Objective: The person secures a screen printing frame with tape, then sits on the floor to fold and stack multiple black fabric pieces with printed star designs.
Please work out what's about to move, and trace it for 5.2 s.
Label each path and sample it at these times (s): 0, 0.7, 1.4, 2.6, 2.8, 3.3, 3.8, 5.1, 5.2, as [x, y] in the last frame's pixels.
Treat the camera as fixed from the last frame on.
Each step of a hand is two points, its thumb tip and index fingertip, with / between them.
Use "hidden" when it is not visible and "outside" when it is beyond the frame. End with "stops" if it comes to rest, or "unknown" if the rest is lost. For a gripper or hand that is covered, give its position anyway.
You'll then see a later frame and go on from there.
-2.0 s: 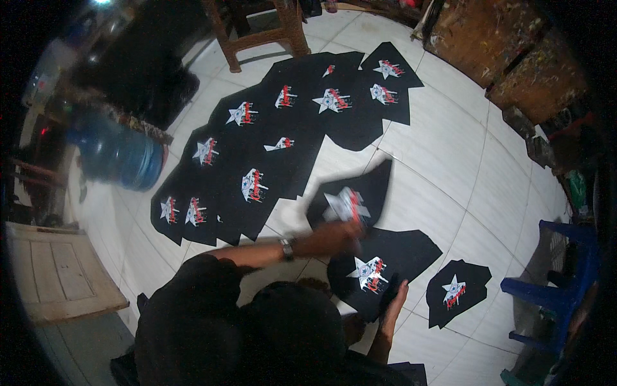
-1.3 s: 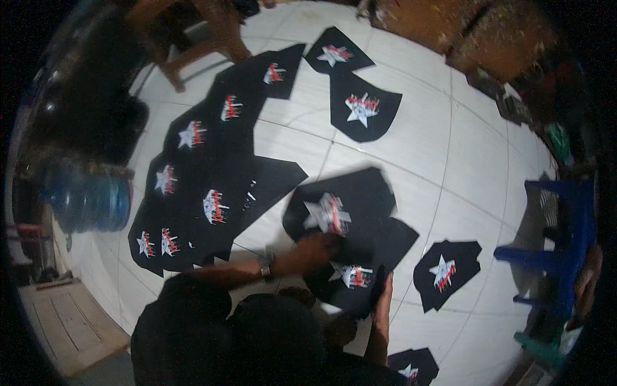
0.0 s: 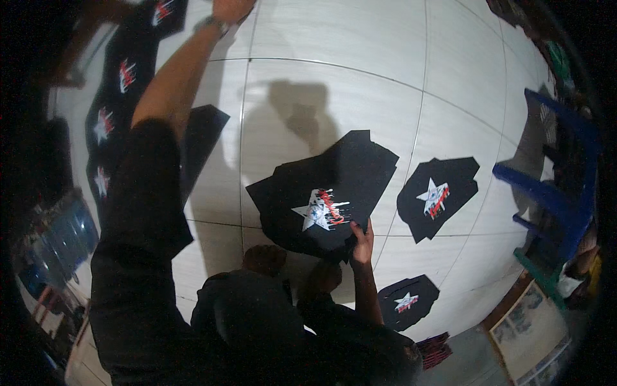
stack of black star-printed fabric pieces: [326, 198] [320, 191] hidden [356, 163] [372, 156] [358, 179] [343, 186] [344, 160] [347, 153]
black star-printed fabric piece: [147, 204] [147, 204] [147, 204] [239, 207] [240, 202] [248, 210] [253, 189] hidden hidden
black star-printed fabric piece: hidden hidden hidden [156, 171] [156, 171] [156, 171] [156, 171] [172, 175] [205, 171]
left hand: outside [299, 231]/[312, 215] [238, 224]/[230, 210] [257, 227]/[240, 200] [255, 218]/[243, 195] [209, 196]/[202, 179] [294, 241]/[293, 216] [228, 155]/[223, 146] [272, 167]/[269, 147]
right hand: [352, 224]/[357, 211] [332, 222]/[342, 202] [432, 286]/[435, 284] [380, 184]/[383, 179] [394, 179]/[398, 176] [386, 200]/[384, 193] [364, 198]/[371, 183] [399, 195]/[387, 179] [380, 179]/[383, 169]

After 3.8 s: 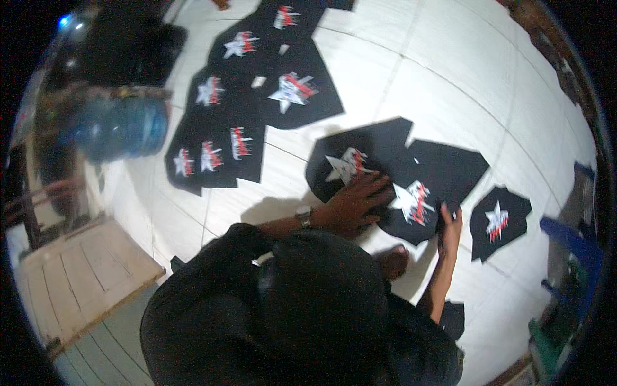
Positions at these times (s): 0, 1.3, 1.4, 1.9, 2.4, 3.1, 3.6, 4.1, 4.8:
stack of black star-printed fabric pieces: [429, 191] [438, 170] [439, 167] [411, 166] [371, 153] [355, 138] [377, 139] [368, 163] [365, 140]
black star-printed fabric piece: [297, 91] [319, 98] [362, 103] hidden hidden hidden hidden hidden hidden
black star-printed fabric piece: [241, 145] [241, 145] [241, 145] [241, 145] [361, 163] hidden hidden hidden hidden
black star-printed fabric piece: [211, 156] [211, 156] [211, 156] [211, 156] [211, 156] [341, 153] hidden hidden hidden
black star-printed fabric piece: [241, 44] [241, 44] [241, 44] [241, 44] [241, 44] [241, 44] [247, 53] [371, 61] [485, 219]
left hand: [378, 217]/[388, 193] [361, 115]/[360, 107] [397, 139]/[401, 122] [374, 180]/[373, 147] [343, 175]/[342, 158] [367, 171]/[370, 161] [263, 76]/[256, 64] [392, 94]/[394, 88] [472, 191]/[475, 184]
right hand: [445, 205]/[450, 199] [473, 211]/[464, 199] [459, 196]/[462, 192] [429, 183]/[437, 175] [396, 170]/[389, 164] [374, 152]/[380, 142] [398, 152]/[404, 142] [384, 174]/[391, 162] [371, 171]/[375, 161]

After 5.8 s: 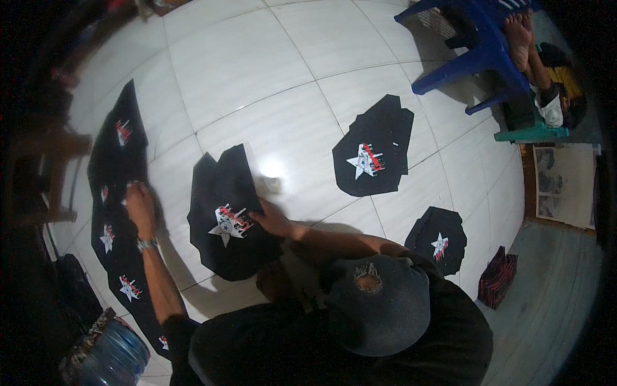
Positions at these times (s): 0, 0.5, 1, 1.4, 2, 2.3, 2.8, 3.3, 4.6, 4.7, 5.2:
stack of black star-printed fabric pieces: [231, 214] [231, 211] [230, 211] [231, 212] [236, 208] [237, 209] [243, 208] [249, 200] [247, 183] [240, 185] [282, 177]
black star-printed fabric piece: [123, 198] [227, 210] hidden hidden hidden hidden hidden hidden hidden hidden hidden
black star-printed fabric piece: [130, 288] [130, 288] [135, 282] [135, 281] [229, 213] hidden hidden hidden hidden hidden hidden
black star-printed fabric piece: hidden hidden hidden hidden hidden hidden [115, 188] [125, 152] [180, 163] [180, 163] [181, 174]
left hand: [140, 187]/[137, 184] [192, 224]/[177, 208] [145, 249]/[139, 249] [148, 259]/[135, 263] [247, 235]/[232, 215] [235, 240]/[227, 224] [140, 195]/[132, 191] [164, 152]/[164, 149] [225, 233]/[200, 227] [224, 230]/[200, 223] [215, 167]/[198, 153]
right hand: [247, 213]/[250, 198] [250, 207]/[252, 193] [250, 207]/[248, 191] [251, 206]/[248, 194] [267, 176]/[255, 194] [268, 208]/[264, 202] [271, 207]/[267, 200] [276, 197]/[272, 189] [266, 191]/[261, 188] [258, 194]/[260, 185] [302, 190]/[302, 181]

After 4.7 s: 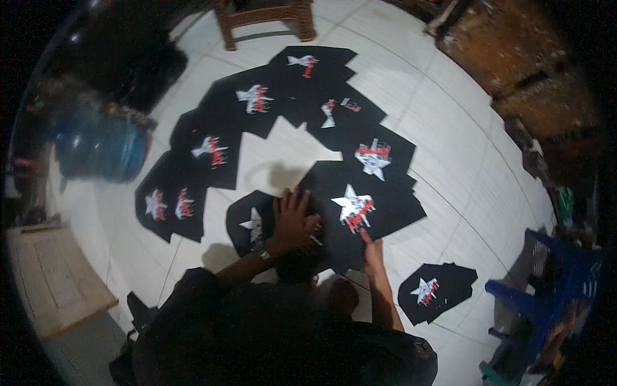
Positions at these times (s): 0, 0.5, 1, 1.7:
stack of black star-printed fabric pieces: [359, 207] [380, 237] [381, 235] [369, 233]
black star-printed fabric piece: [376, 158] [357, 158] [301, 163] [367, 234]
left hand: [320, 217]/[314, 191] [366, 180]/[370, 159] [308, 175]/[317, 157] [349, 196]/[365, 179]
right hand: [362, 228]/[365, 223] [381, 260]/[384, 254] [384, 257]/[385, 254] [394, 244]/[380, 245]

